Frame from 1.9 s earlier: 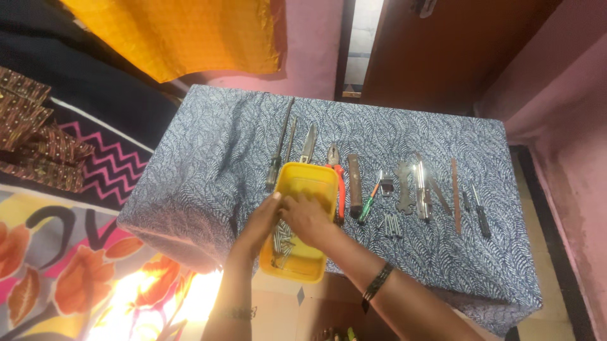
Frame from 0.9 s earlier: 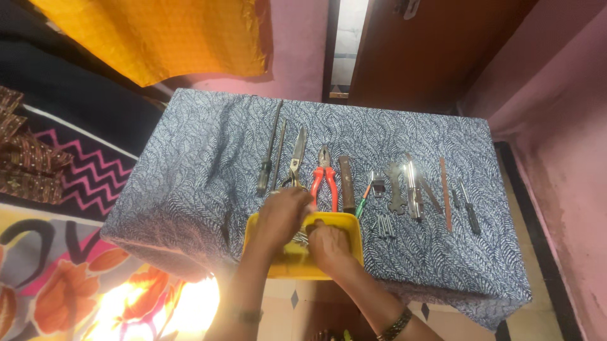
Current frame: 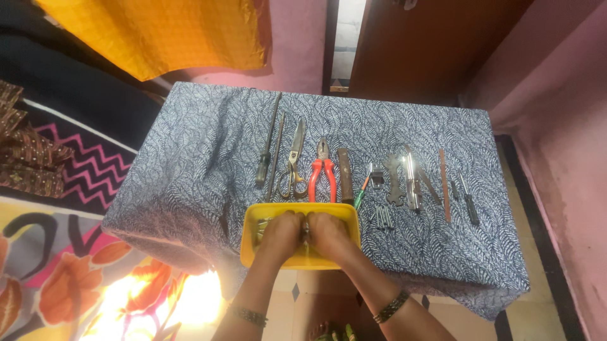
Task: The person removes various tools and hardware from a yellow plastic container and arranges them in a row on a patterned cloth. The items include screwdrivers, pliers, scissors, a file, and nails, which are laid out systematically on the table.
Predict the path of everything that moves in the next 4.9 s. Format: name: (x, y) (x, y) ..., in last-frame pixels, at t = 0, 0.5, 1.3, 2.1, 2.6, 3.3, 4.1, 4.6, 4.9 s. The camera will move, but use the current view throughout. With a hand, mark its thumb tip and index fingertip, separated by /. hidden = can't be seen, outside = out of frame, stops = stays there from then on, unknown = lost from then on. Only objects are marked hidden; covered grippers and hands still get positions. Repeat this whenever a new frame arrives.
bunch of short metal screws: (305, 229) (305, 224) (397, 215) (389, 229) (387, 236) (384, 234) (384, 241) (391, 241) (393, 239)
left hand: (297, 229)/(299, 227) (301, 212)/(305, 218) (385, 202)/(395, 209) (389, 222)/(388, 221) (382, 223)/(386, 219) (384, 230)/(382, 221) (372, 224)/(383, 222) (384, 231)/(386, 224) (394, 240)/(389, 225)
right hand: (310, 233)/(314, 227) (309, 226)/(307, 222) (405, 214)/(402, 210) (403, 219)/(402, 217) (414, 219)/(412, 213) (408, 214)/(406, 206) (406, 222)/(405, 215) (413, 219)/(410, 215) (401, 217)/(405, 215)

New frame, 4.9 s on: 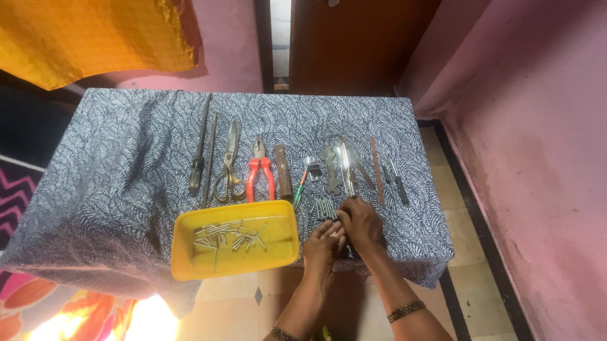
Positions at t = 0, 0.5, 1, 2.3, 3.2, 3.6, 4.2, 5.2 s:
bunch of short metal screws: (335, 234) (334, 231) (333, 238) hidden hidden hidden (345, 218) (340, 214)
left hand: (336, 234)/(330, 220) (328, 221)/(338, 220) (324, 223)/(328, 217) (320, 218)/(323, 211) (317, 212)/(326, 204) (312, 212)/(317, 204) (311, 218)/(307, 206) (217, 231)/(218, 229)
right hand: (339, 212)/(344, 209) (336, 228)/(337, 223) (349, 210)/(351, 207) (343, 227)/(343, 224) (342, 228)/(342, 221) (350, 215)/(352, 211) (344, 222)/(349, 209) (247, 238)/(235, 227)

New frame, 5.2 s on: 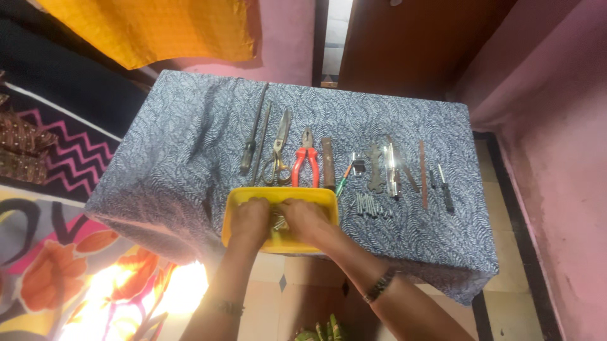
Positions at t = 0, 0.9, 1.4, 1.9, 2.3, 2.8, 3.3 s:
bunch of silver nails: (278, 222) (270, 223) (272, 221) (263, 203) (246, 206) (252, 203) (278, 223)
left hand: (263, 213)/(263, 211) (269, 222)/(269, 214) (269, 217)/(268, 214) (278, 206)/(281, 202) (272, 189)/(270, 203) (275, 209)/(282, 203) (283, 233)/(285, 223)
right hand: (290, 223)/(281, 211) (279, 229)/(276, 215) (284, 224)/(275, 214) (276, 210)/(279, 205) (294, 201)/(292, 201) (301, 211)/(302, 209) (309, 211)/(311, 213)

